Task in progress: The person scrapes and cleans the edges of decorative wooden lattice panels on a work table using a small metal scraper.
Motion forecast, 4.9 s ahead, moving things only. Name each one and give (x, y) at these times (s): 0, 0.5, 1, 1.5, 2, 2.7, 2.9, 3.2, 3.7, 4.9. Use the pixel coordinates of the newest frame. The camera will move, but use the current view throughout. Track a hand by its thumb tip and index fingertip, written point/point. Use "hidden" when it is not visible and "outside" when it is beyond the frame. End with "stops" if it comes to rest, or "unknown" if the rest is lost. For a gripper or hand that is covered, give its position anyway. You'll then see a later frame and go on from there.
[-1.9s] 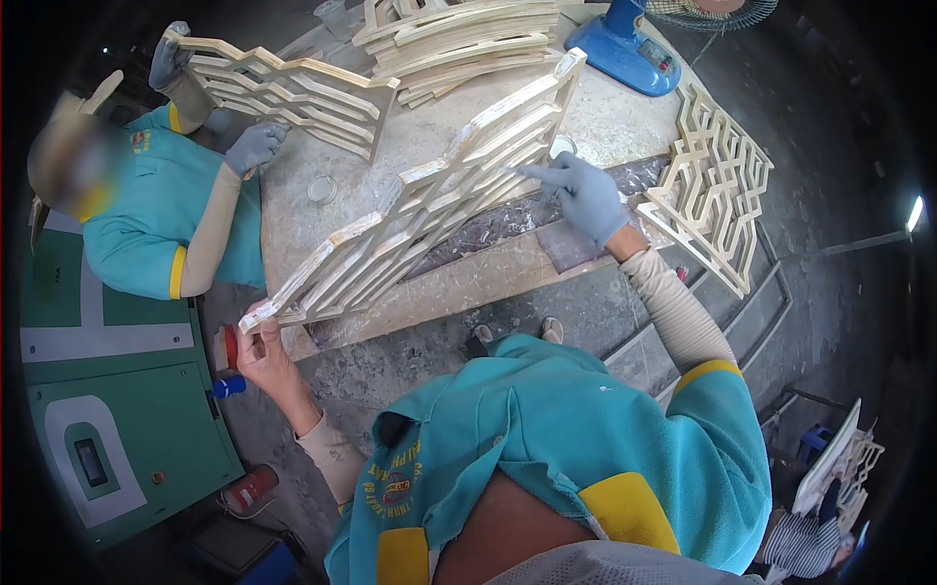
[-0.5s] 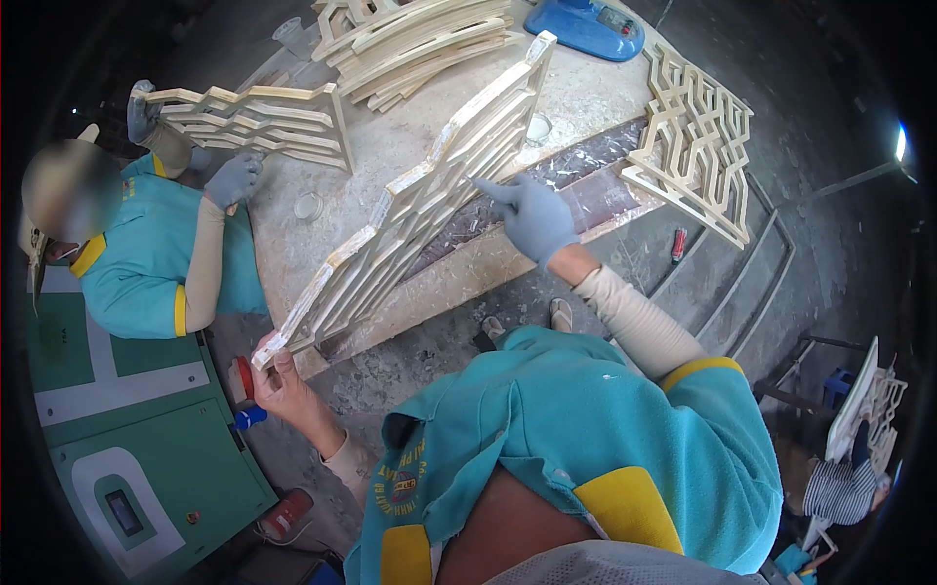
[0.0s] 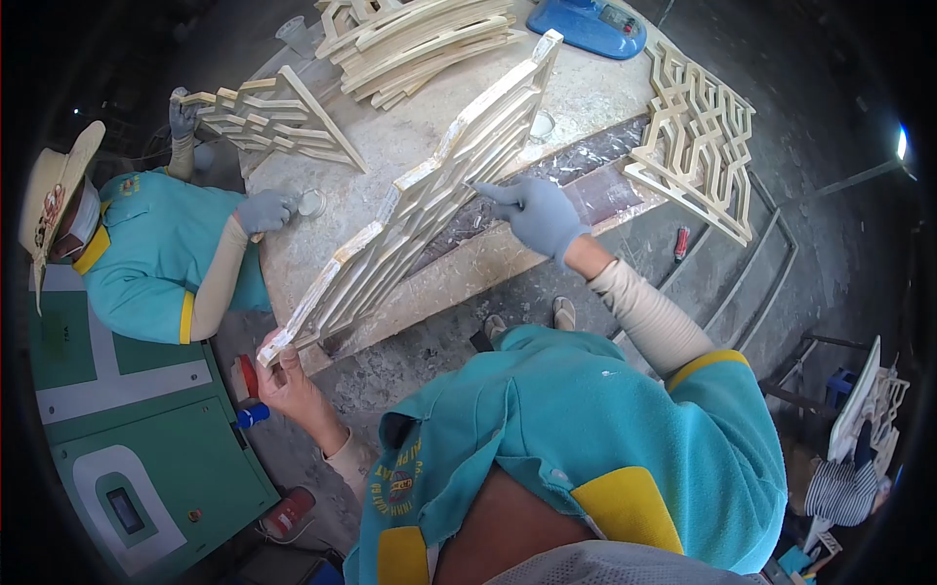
wooden lattice panel: (420, 219) (424, 223) (423, 225) (421, 220) (421, 215) (422, 216) (422, 215) (420, 214) (406, 214) (442, 213)
small metal scraper: (471, 184) (511, 141) (515, 153) (499, 161) (531, 136) (520, 146) (529, 135) (505, 157) (512, 123) (525, 135)
left hand: (284, 340)/(280, 331) (288, 345)/(284, 336) (292, 347)/(284, 336) (289, 345)/(280, 332) (290, 345)/(279, 333) (291, 345)/(285, 335) (288, 343)/(282, 332) (283, 340)/(277, 327) (267, 327)/(276, 326) (309, 358)/(296, 346)
right hand: (506, 200)/(480, 182) (533, 174)/(510, 148) (530, 184)/(509, 160) (524, 187)/(502, 161) (552, 175)/(536, 142) (544, 174)/(521, 146) (550, 159)/(529, 140) (534, 185)/(508, 158) (523, 150)/(519, 124) (557, 171)/(533, 135)

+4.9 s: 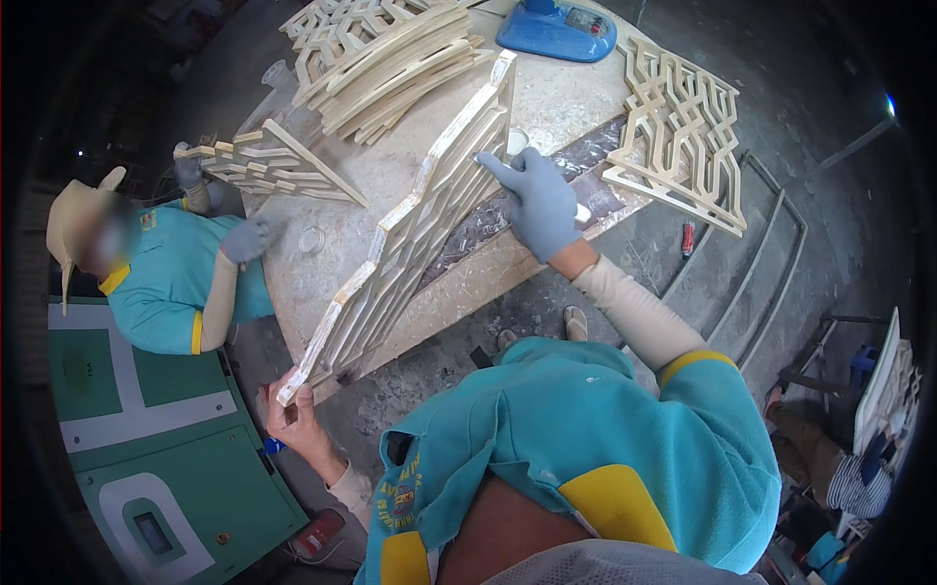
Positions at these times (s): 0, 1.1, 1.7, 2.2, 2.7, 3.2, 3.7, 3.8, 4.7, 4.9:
small metal scraper: (480, 158) (479, 159) (470, 188) (492, 140) (485, 152) (489, 149) (498, 137) (484, 151) (452, 189) (458, 184)
right hand: (518, 187)/(486, 157) (514, 196)/(480, 172) (509, 209)/(476, 185) (527, 176)/(497, 149) (522, 172)/(494, 149) (521, 178)/(489, 155) (529, 176)/(500, 145) (519, 178)/(489, 151) (498, 205)/(463, 183) (502, 207)/(465, 183)

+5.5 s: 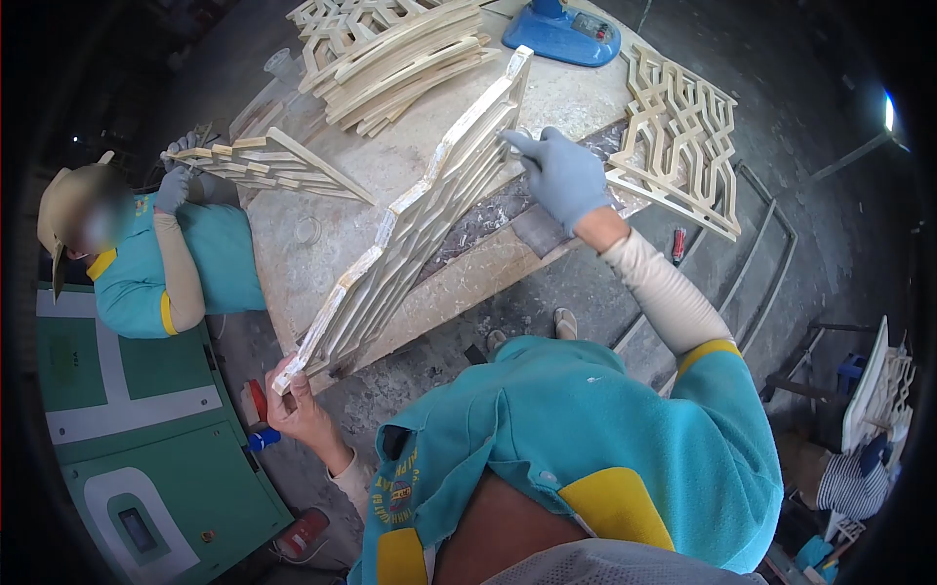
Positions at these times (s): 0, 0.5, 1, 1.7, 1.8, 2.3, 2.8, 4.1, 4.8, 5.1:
wooden lattice panel: (414, 235) (412, 227) (410, 220) (411, 229) (412, 232) (414, 233) (416, 234) (413, 233) (407, 225) (393, 220)
small metal scraper: (504, 135) (548, 140) (545, 131) (538, 114) (507, 129) (510, 121) (502, 122) (489, 137) (520, 111) (484, 112)
left hand: (296, 367)/(292, 356) (283, 358)/(282, 348) (277, 359)/(279, 351) (286, 365)/(284, 357) (292, 367)/(289, 358) unknown
right hand: (524, 168)/(497, 142) (556, 147)/(555, 144) (527, 134)/(530, 131) (570, 122)/(551, 116) (561, 131)/(526, 123) (563, 130)/(513, 124) (535, 145)/(510, 127) (537, 163)/(492, 138) (525, 145)/(520, 115) (483, 144)/(484, 114)

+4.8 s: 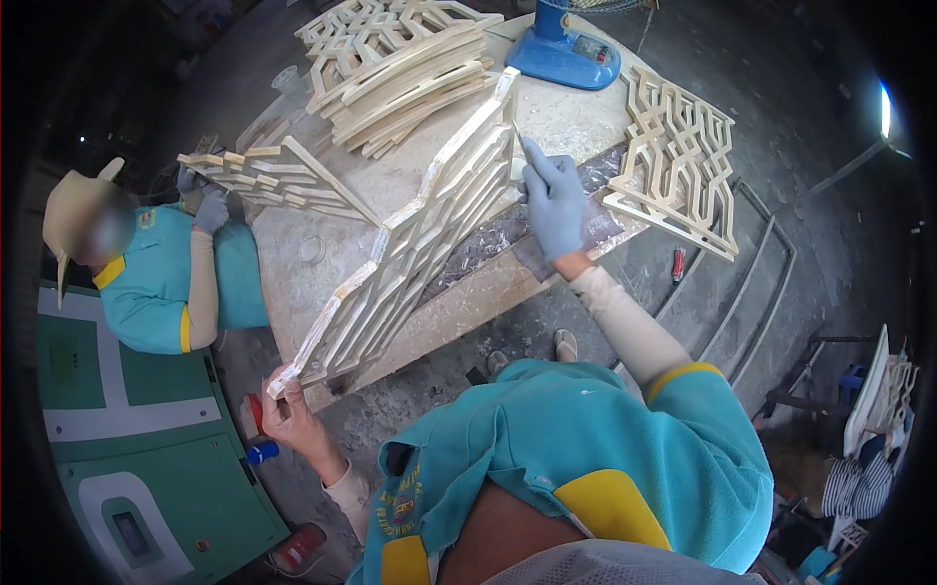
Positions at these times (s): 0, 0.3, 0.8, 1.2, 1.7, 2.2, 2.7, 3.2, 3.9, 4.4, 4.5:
wooden lattice panel: (411, 249) (398, 243) (392, 240) (401, 250) (411, 260) (417, 266) (416, 266) (415, 263) stops
small metal scraper: (521, 139) (487, 140) (444, 187) (450, 172) (466, 182) (467, 199) (469, 199) (480, 193) (524, 129) (522, 129) (516, 132)
left hand: (289, 374)/(288, 367) (276, 363)/(278, 356) (273, 356)/(274, 350) (285, 370)/(286, 364) (298, 382)/(295, 374) (310, 392)/(304, 382) (310, 392)/(302, 383) (311, 392)/(304, 383) (304, 386)/(299, 378) stops
right hand: (526, 172)/(522, 143) (486, 170)/(487, 141) (461, 211)/(447, 184) (492, 197)/(459, 169) (507, 204)/(477, 184) (509, 216)/(475, 194) (511, 211)/(481, 197) (521, 198)/(492, 185) (551, 153)/(531, 135) stops

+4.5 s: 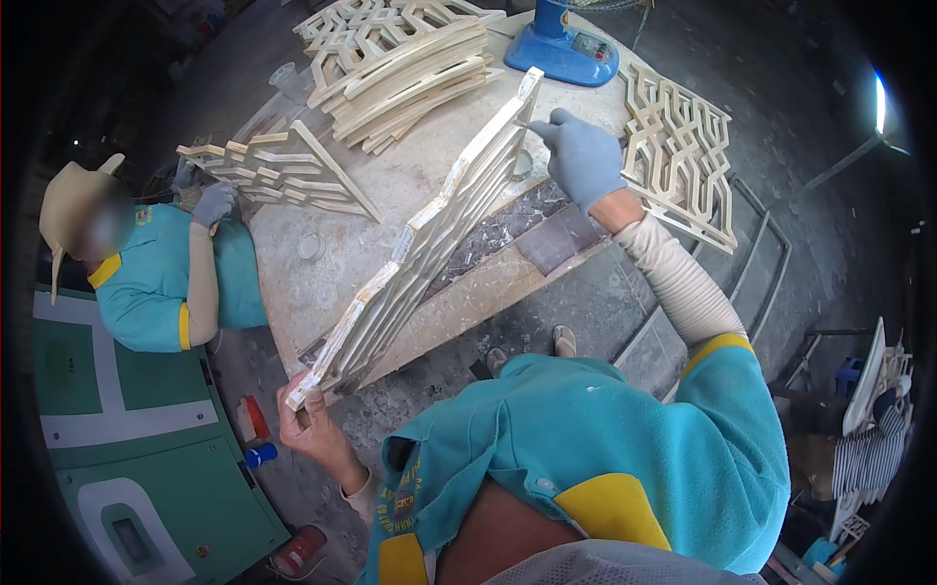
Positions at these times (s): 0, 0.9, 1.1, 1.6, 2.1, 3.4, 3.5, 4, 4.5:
small metal scraper: (524, 124) (478, 174) (466, 187) (492, 139) (504, 136) (505, 144) (490, 158) (499, 163) (493, 172)
left hand: (312, 382)/(306, 374) (292, 368)/(291, 360) (297, 372)/(297, 366) (300, 373)/(299, 366) (309, 378)/(304, 371) (295, 369)/(297, 364) stops
right hand: (553, 142)/(533, 129) (514, 195)/(488, 175) (511, 202)/(479, 183) (527, 165)/(498, 143) (549, 162)/(512, 139) (531, 167)/(510, 149) (522, 179)/(500, 160) (525, 188)/(503, 169) (514, 191)/(489, 178)

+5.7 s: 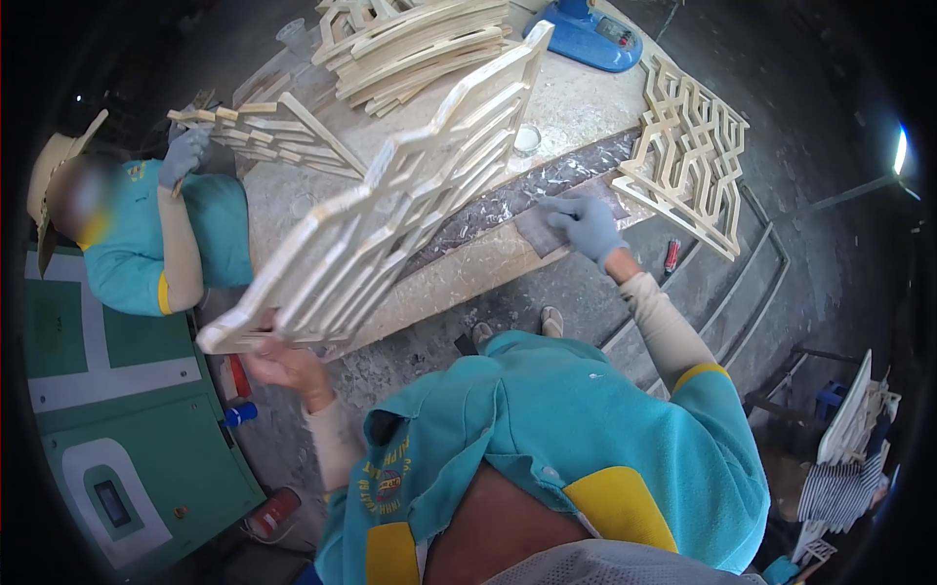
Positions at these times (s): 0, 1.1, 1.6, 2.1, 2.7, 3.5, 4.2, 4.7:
wooden lattice panel: (392, 205) hidden hidden hidden (501, 217) (463, 207) (454, 210) (356, 223)
small metal scraper: (539, 203) hidden hidden hidden (521, 253) (488, 275) (475, 284) (569, 200)

